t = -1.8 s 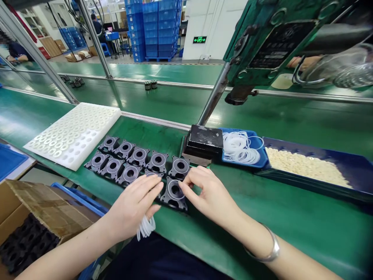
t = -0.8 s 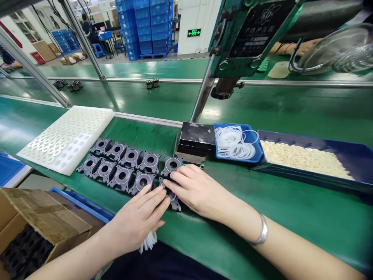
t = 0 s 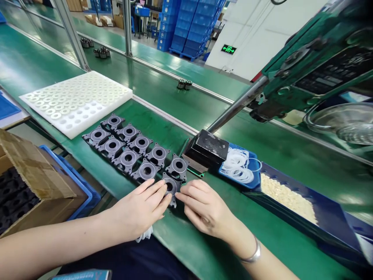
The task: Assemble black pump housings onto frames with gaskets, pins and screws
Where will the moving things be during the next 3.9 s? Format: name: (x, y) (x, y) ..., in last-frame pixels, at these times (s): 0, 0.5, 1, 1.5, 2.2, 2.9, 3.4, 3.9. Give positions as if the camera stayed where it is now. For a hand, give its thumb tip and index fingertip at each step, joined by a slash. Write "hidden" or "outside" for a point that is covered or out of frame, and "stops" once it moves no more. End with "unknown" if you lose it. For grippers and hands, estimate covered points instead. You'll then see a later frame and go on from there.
bunch of white ring gaskets: (145, 233) (145, 208) (183, 201) (234, 157) (235, 161) stops
white ring gasket: hidden hidden hidden hidden hidden (221, 179) (228, 179) (246, 161)
left hand: (163, 214)/(171, 197) (164, 188)/(168, 183) (183, 190)/(198, 185) (179, 197)/(197, 182) (157, 206)/(168, 194) (139, 188)/(149, 180) (139, 188)/(149, 180) (111, 157)/(117, 142)
right hand: (184, 202)/(173, 199) (187, 214)/(180, 202) (197, 213)/(191, 214) (247, 163)/(248, 172) (212, 180)/(213, 174) (218, 182)/(219, 183) (227, 182)/(224, 184) (237, 164)/(240, 170)

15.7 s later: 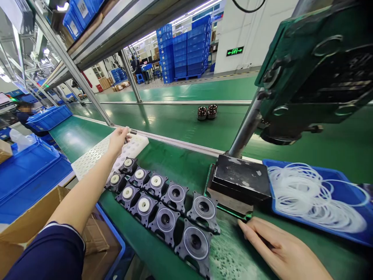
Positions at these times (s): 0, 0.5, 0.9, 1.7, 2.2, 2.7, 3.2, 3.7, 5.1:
cream impeller rotor: (132, 132) (155, 153) (173, 184) (177, 190) stops
cream impeller rotor: hidden (145, 164) (151, 178) (168, 219) stops
cream impeller rotor: hidden hidden hidden hidden hidden hidden hidden (166, 148) (218, 210)
cream impeller rotor: hidden hidden hidden hidden hidden (132, 133) (140, 141) (155, 156) (201, 229)
left hand: (133, 129)/(133, 135) (149, 144)/(152, 152) (179, 184)/(172, 186) (167, 205)/(168, 198) (139, 136)/(138, 135) (134, 129)/(133, 130) (143, 132)/(142, 133) (159, 140)/(163, 145) (220, 236)/(218, 232)
right hand: (242, 230)/(253, 245) (242, 229)/(253, 245) (244, 227)/(256, 247) (244, 228)/(262, 250) (243, 227)/(254, 244) (243, 222)/(257, 241) (245, 223)/(258, 242) (244, 223)/(257, 242) (246, 221)/(261, 244)

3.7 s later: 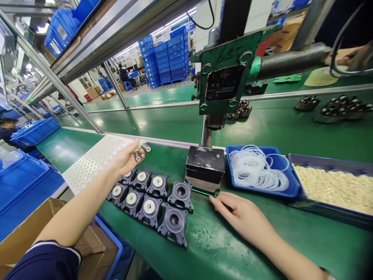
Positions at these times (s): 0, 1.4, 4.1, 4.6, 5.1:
cream impeller rotor: (146, 147) (186, 190) hidden hidden hidden
cream impeller rotor: (138, 155) (174, 207) hidden hidden hidden
left hand: (140, 141)/(143, 145) (187, 209)/(188, 207) unknown

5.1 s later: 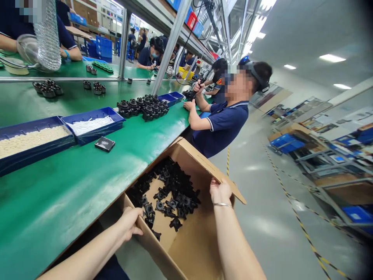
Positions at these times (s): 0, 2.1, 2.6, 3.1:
cardboard box of black housings: (178, 210) outside (180, 246) (167, 232)
left hand: (146, 210)/(142, 209) outside/(107, 268) outside/(106, 258) (107, 255)/(113, 238)

